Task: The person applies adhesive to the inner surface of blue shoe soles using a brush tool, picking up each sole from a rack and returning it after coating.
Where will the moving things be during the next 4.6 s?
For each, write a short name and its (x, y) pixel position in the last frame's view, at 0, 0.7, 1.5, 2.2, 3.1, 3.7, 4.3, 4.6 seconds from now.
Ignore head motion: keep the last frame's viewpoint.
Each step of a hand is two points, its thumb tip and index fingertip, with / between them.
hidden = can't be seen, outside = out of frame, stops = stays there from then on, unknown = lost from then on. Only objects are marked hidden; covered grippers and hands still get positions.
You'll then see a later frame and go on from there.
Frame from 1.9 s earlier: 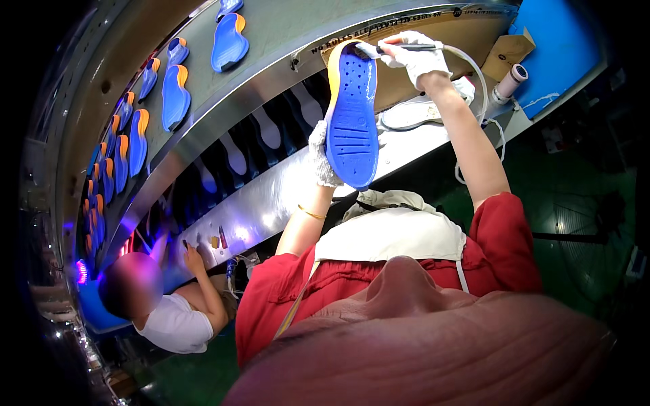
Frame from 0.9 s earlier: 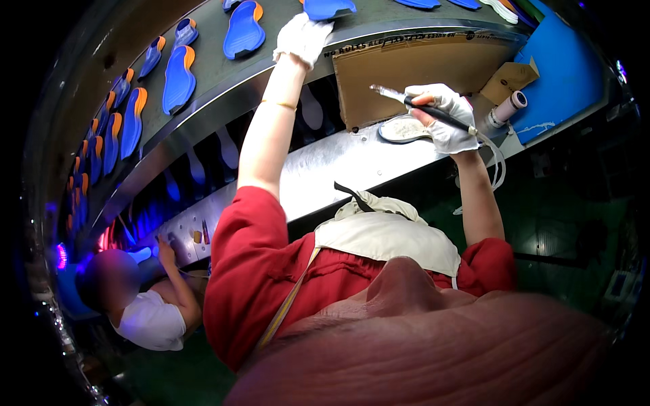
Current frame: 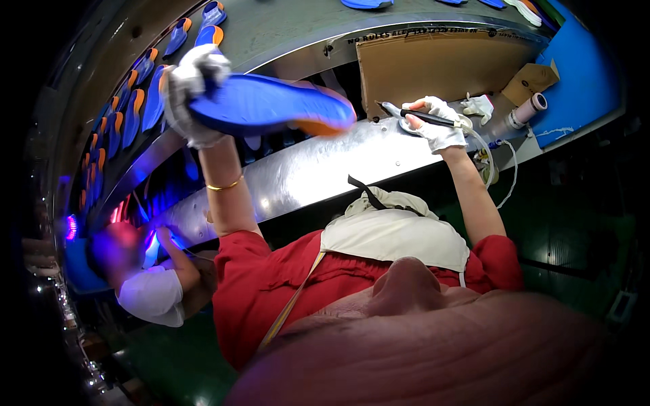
adhesive brush with hose: (418, 116) (392, 114) (406, 164) (387, 165) (399, 159) (390, 158) (424, 134) (417, 132)
blue and orange shoe sole: (272, 106) (381, 152) (365, 159) (317, 112) (359, 120) (358, 124) (320, 113) (362, 146)
left hand: (169, 78)/(202, 89) (330, 122)/(371, 109) (330, 141)/(369, 136) (283, 128)/(345, 90) (314, 94)/(377, 94) (351, 90)/(380, 101) (293, 102)/(327, 91) (336, 131)/(364, 126)
right hand: (407, 119)/(410, 110) (381, 113)/(385, 108) (393, 166)/(392, 161) (375, 169)/(376, 161) (393, 172)/(391, 163) (381, 170)/(380, 163) (415, 138)/(415, 127) (402, 130)/(406, 125)

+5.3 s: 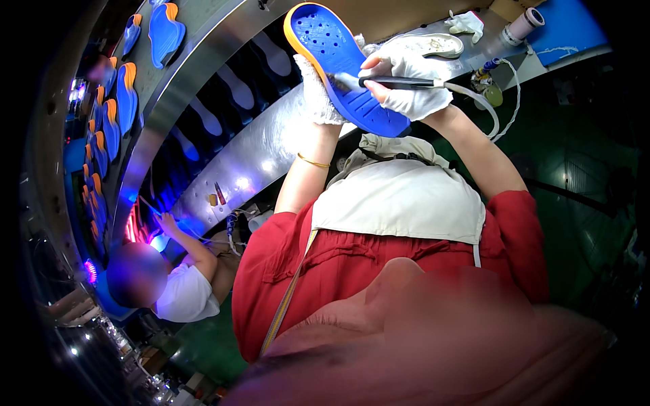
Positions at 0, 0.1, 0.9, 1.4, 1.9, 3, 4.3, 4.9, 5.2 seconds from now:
adhesive brush with hose: (388, 81) (377, 90) (380, 92) (370, 94) (371, 91) (372, 77) outside (370, 89) (386, 36)
blue and orange shoe sole: (343, 71) (338, 68) (330, 56) (294, 47) (289, 53) (346, 74) (303, 66) (262, 62) outside
left hand: (292, 59)/(336, 37) (288, 56)/(333, 34) (279, 68)/(336, 35) (252, 71)/(307, 24) (247, 57)/(306, 17) (320, 38)/(340, 46) (276, 71)/(324, 52) (254, 63)/(287, 37) outside
right hand: (369, 87)/(365, 73) (367, 93)/(364, 81) (364, 97)/(364, 90) (352, 96)/(350, 97) (358, 97)/(357, 92) (370, 100)/(361, 93) outside (364, 86)/(349, 88) (373, 42)/(371, 36)

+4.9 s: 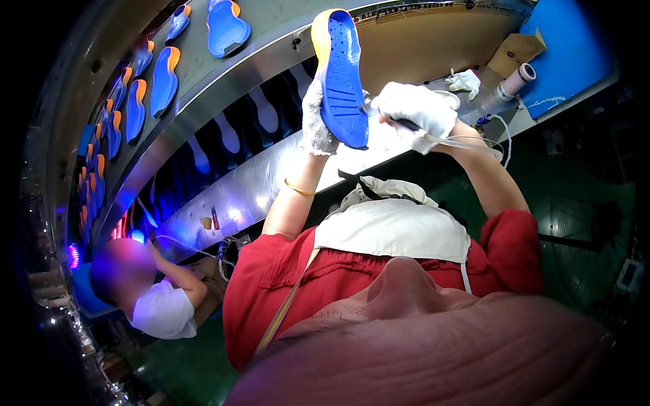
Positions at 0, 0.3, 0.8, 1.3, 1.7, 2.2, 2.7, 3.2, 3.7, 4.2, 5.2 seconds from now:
adhesive brush with hose: (404, 123) (428, 82) (400, 111) (399, 99) (377, 100) (365, 100) (362, 150) (377, 131) (360, 153) (370, 145) (360, 136)
blue and orange shoe sole: (340, 79) (300, 8) outside outside outside outside outside outside hidden hidden hidden
blue and orange shoe sole: (227, 28) (227, 28) (220, 30) (231, 112) (319, 148) (348, 137) (333, 142) (319, 117) (281, 108) (296, 100) (320, 111)
left hand: (312, 83)/(339, 70) (267, 2)/outside (237, 53)/(223, 47) (114, 127)/(147, 123) (265, 112)/(318, 98) (293, 107)/(328, 94) (285, 107)/(327, 97) (281, 121)/(336, 103) (244, 132)/(302, 79) (249, 129)/(318, 86) (312, 88)/(332, 95)
right hand: (399, 120)/(389, 120) (418, 85)/(418, 80) (387, 121)/(388, 111) (386, 104)/(390, 96) (363, 105)/(365, 96) (353, 103)/(354, 93) (349, 155)/(350, 149) (362, 136)/(363, 133) (349, 155)/(350, 152) (363, 163)/(361, 152) (353, 150)/(353, 148)

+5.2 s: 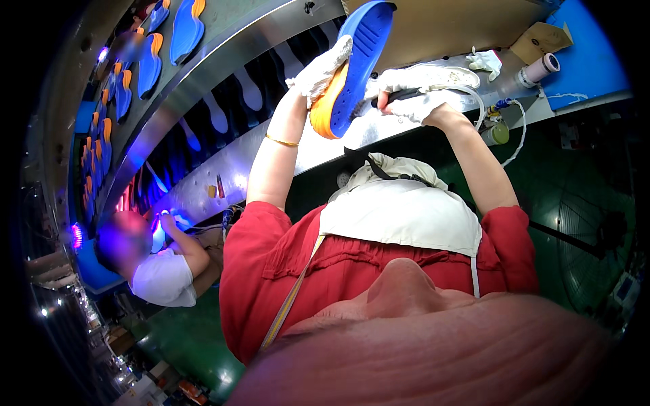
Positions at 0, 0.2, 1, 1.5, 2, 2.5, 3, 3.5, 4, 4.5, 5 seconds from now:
adhesive brush with hose: (394, 97) (396, 83) (420, 68) (398, 114) (392, 126) (400, 98) (375, 119) (380, 116) (369, 115) (391, 102) (379, 126)
blue and orange shoe sole: (352, 69) (354, 72) (378, 106) (369, 99) (352, 87) (355, 70) (323, 51) (321, 53) (357, 53) (378, 89) (339, 57)
left hand: (347, 45)/(365, 56) (348, 45)/(364, 57) (344, 81)/(380, 78) (326, 73)/(362, 63) (302, 64)/(348, 51) (303, 82)/(358, 61) (273, 77)/(334, 40) (272, 62)/(333, 34) (307, 41)/(339, 43) (349, 56)/(366, 65) (295, 61)/(350, 47)
right hand: (385, 110)/(386, 108) (391, 96)/(392, 91) (402, 64)/(409, 60) (382, 113)/(385, 106) (378, 135)/(380, 129) (389, 102)/(388, 96) (360, 123)/(361, 121) (368, 126)/(368, 120) (363, 125)/(363, 116) (383, 125)/(380, 114) (360, 132)/(362, 129)

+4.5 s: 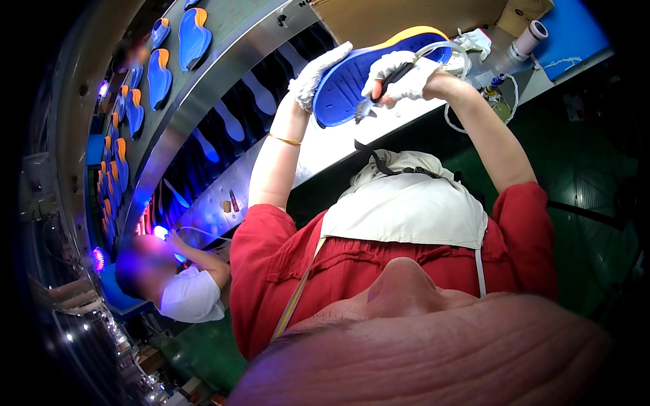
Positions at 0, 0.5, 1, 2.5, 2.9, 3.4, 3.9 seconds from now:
adhesive brush with hose: (388, 83) (380, 105) (377, 69) (392, 58) (385, 70) (386, 69) (347, 63)
blue and orange shoe sole: (374, 73) (333, 50) (339, 58) outside outside outside hidden
blue and orange shoe sole: (193, 39) (193, 39) (193, 39) (193, 39) (181, 50) (289, 140) (349, 109)
left hand: (343, 48)/(361, 55) (295, 60)/(342, 41) (301, 72)/(342, 54) (227, 28)/(209, 12) (201, 65)/(192, 62) (229, 87)/(270, 66) (291, 94)/(331, 71)
right hand: (385, 106)/(380, 96) (363, 113)/(365, 110) (363, 70)/(365, 69) (385, 66)/(385, 54) (382, 77)/(381, 67) (371, 74)/(376, 66) (330, 70)/(338, 61)

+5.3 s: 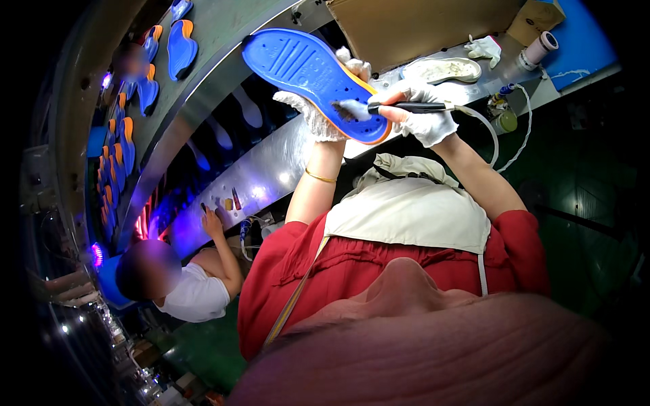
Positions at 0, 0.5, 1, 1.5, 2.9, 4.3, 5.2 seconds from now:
adhesive brush with hose: (396, 107) (387, 119) (391, 112) (371, 106) (400, 84) (389, 118) (380, 141)
blue and orange shoe sole: (316, 85) (290, 76) (337, 80) (330, 86) (365, 110) (317, 77) (303, 80)
left hand: (276, 102)/(335, 53) (252, 114)/(308, 45) (266, 76)/(350, 43) (310, 51)/(351, 46) (307, 94)/(346, 72) (270, 105)/(323, 60) (256, 87)/(308, 51)
right hand: (380, 118)/(376, 111) (377, 124)/(377, 120) (387, 130)/(384, 119) (372, 120)/(370, 112) (388, 83)/(391, 67) (368, 118)/(369, 117) (367, 155)/(365, 149)

